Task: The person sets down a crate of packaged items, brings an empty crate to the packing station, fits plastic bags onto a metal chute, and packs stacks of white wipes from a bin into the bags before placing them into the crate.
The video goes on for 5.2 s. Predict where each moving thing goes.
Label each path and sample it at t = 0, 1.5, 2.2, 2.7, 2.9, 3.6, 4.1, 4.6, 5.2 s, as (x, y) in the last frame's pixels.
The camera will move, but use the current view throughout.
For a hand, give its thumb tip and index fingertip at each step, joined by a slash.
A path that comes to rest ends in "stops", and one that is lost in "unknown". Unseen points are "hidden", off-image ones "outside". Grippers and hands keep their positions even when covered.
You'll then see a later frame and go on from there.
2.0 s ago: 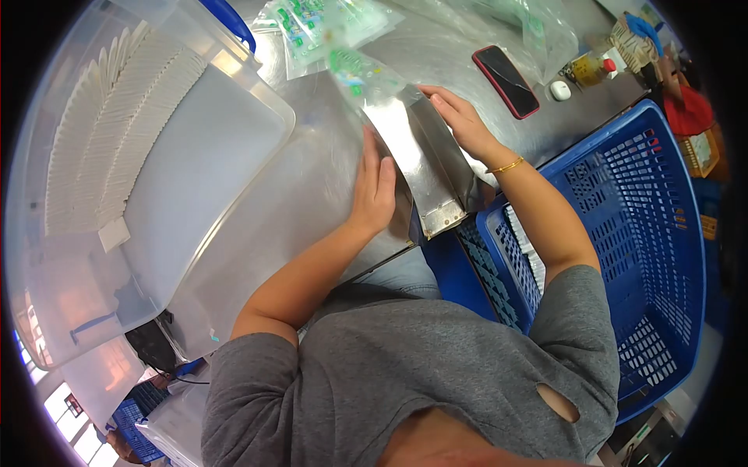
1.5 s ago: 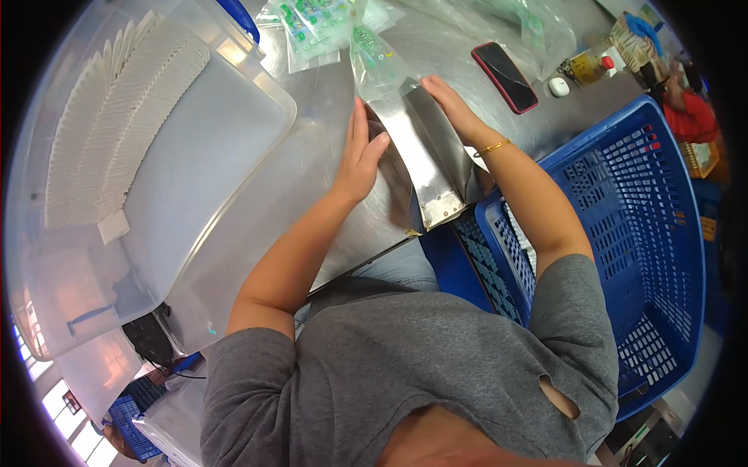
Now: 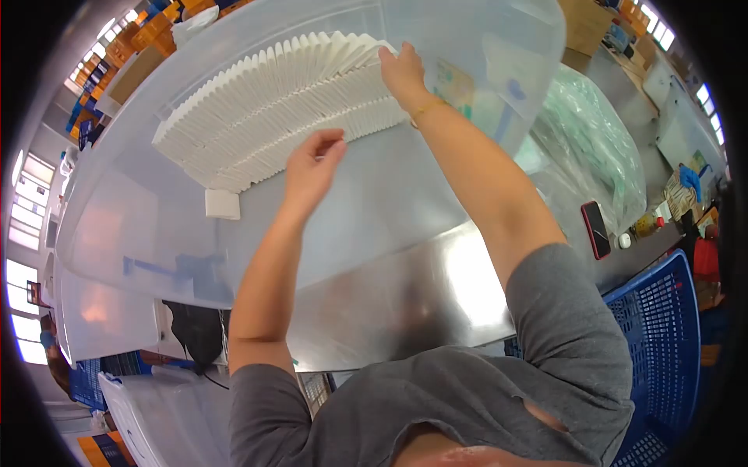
stack of white wipes: (356, 53) (324, 57) (394, 242) (419, 291) (412, 288) (368, 309) (381, 313) (574, 329) (559, 292)
left hand: (347, 144)/(345, 134) (314, 42)/(295, 48) (329, 72)/(283, 45) (412, 297)/(388, 250) (387, 265)/(390, 247) (316, 287)/(350, 276) (337, 299)/(365, 283) (581, 308)/(581, 300) (572, 281)/(576, 263)
right hand: (380, 44)/(403, 44) (349, 38)/(376, 15) (402, 261)/(411, 221) (439, 330)/(451, 266) (425, 329)/(447, 265) (398, 340)/(364, 328) (402, 344)/(367, 329) (570, 362)/(576, 340) (566, 323)/(563, 299)

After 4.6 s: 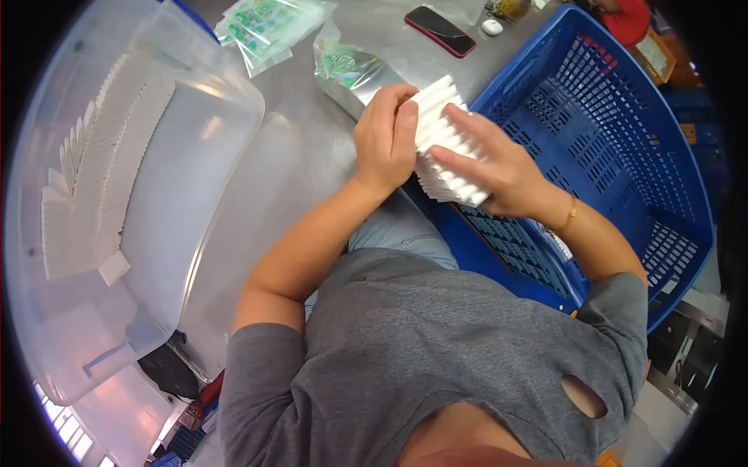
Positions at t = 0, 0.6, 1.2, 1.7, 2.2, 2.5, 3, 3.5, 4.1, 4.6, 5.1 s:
clear plastic bag with green print: (345, 63) (345, 63) (345, 63) (326, 52) (312, 10) (259, 158) (248, 215) (357, 166) (613, 277) (577, 247) hidden
stack of white wipes: (444, 142) (402, 110) (351, 68) (326, 52) (311, 5) (258, 155) (250, 217) (368, 163) (613, 277) (577, 247) hidden
left hand: (412, 110)/(414, 101) (395, 89)/(384, 67) (436, 125)/(428, 88) (436, 121)/(426, 84) outside (207, 174)/(242, 158) (168, 281)/(176, 256) (321, 186)/(307, 184) (471, 135)/(456, 126) (356, 108)/(344, 113) (275, 26)/(269, 26)
right hand: (470, 188)/(435, 156) (441, 142)/(399, 117) (375, 106)/(381, 93) (355, 90)/(359, 83) (323, 33)/(328, 13) (259, 143)/(267, 138) (310, 232)/(269, 144) (392, 195)/(376, 147) (591, 266)/(588, 256) (582, 252)/(595, 232) (383, 5)/outside

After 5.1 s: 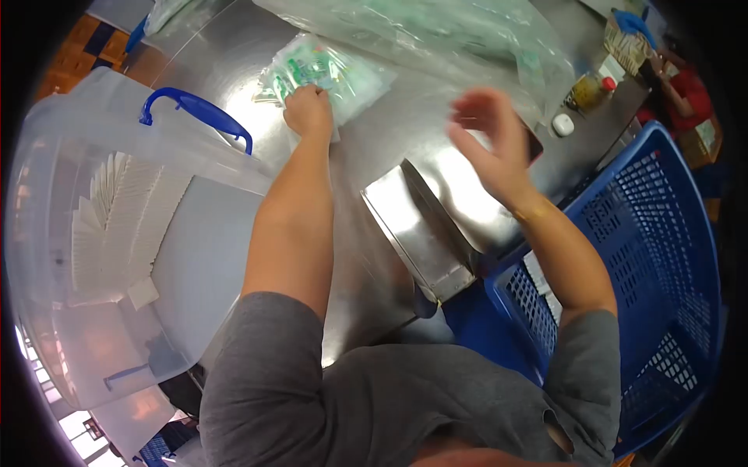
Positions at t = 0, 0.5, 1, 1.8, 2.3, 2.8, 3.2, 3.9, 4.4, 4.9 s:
clear plastic bag with green print: (318, 72) (313, 93) (352, 107) (365, 148) (377, 163) (372, 166) (376, 164) (372, 157) (382, 170) (387, 175)
left hand: (324, 95)/(318, 92) (304, 119)/(306, 116) (341, 156)/(326, 156) (374, 218)/(352, 194) (405, 266)/(377, 220) (384, 233)/(367, 206) (378, 215)/(375, 211) (384, 247)/(372, 229) (406, 263)/(374, 218) (419, 274)/(383, 226)
right hand: (448, 134)/(464, 97) (331, 105)/(344, 108) (404, 119)/(412, 117) (425, 161)/(412, 167) (451, 211)/(433, 193) (445, 216)/(436, 190) (414, 195)/(410, 186) (448, 176)/(431, 174) (457, 204)/(437, 199) (460, 206)/(436, 196)

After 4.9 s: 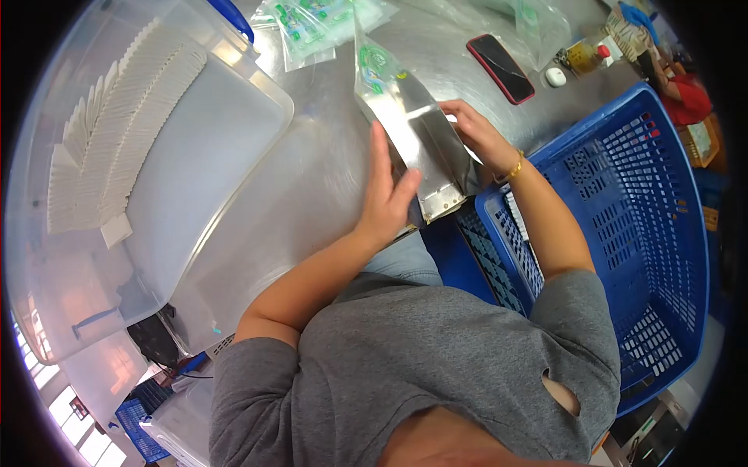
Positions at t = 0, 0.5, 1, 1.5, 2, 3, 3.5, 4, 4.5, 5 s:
clear plastic bag with green print: (386, 79) (398, 98) hidden hidden hidden (374, 88) stops
stack of white wipes: hidden hidden (48, 179) (54, 176) (70, 147) (164, 163) (220, 234) (237, 251) (214, 278) (202, 305)
left hand: (414, 171)/(378, 126) (419, 175)/(385, 134) (89, 185)/(88, 176) (41, 179)/(41, 179) (53, 144)/(60, 158) (76, 135)/(78, 138) (209, 221)/(172, 205) (209, 237)/(215, 202) (201, 267)/(204, 252) (192, 270)/(202, 255)
right hand: (458, 111)/(432, 106) (472, 121)/(449, 119) (92, 83)/(115, 45) (39, 145)/(54, 121) (87, 122)/(92, 96) (193, 177)/(191, 134) (292, 256)/(267, 214) (289, 277)/(267, 204) (257, 293)/(202, 281) (245, 292)/(204, 295)

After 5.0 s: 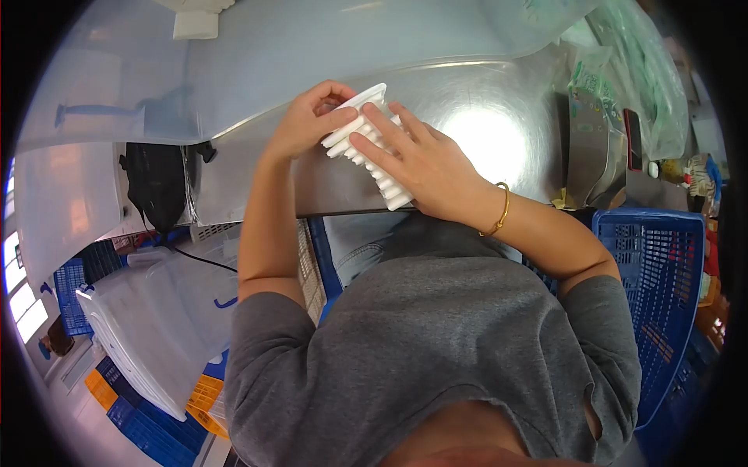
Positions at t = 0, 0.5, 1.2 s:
left hand: (346, 98)/(358, 92) (323, 111)/(333, 102) (307, 119)/(344, 107)

